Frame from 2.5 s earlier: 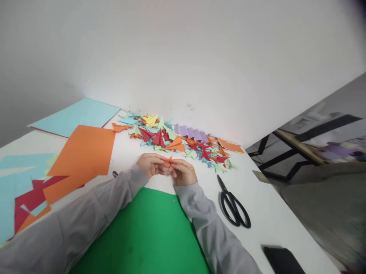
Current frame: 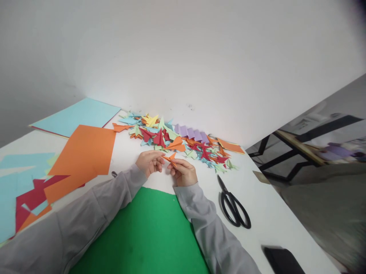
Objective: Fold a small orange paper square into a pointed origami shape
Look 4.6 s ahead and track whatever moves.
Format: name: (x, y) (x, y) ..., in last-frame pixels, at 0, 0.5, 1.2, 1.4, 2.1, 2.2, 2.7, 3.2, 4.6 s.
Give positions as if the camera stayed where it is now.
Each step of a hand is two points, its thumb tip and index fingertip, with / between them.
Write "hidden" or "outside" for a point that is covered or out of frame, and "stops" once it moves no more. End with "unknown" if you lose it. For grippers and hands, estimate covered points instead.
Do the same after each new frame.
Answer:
left hand: (164, 153)/(165, 155) (173, 162)/(168, 164) (171, 165)/(167, 164) (172, 165)/(168, 164) (172, 162)/(167, 165) (172, 162)/(168, 165) (171, 165)/(167, 165) (172, 163)/(165, 166) (171, 162)/(165, 168)
right hand: (172, 164)/(172, 160) (169, 165)/(168, 162) (168, 165)/(166, 162) (168, 165)/(167, 154) (169, 166)/(167, 162) (170, 166)/(168, 162) (170, 165)/(166, 160) (171, 163)/(171, 159) (172, 165)/(172, 158)

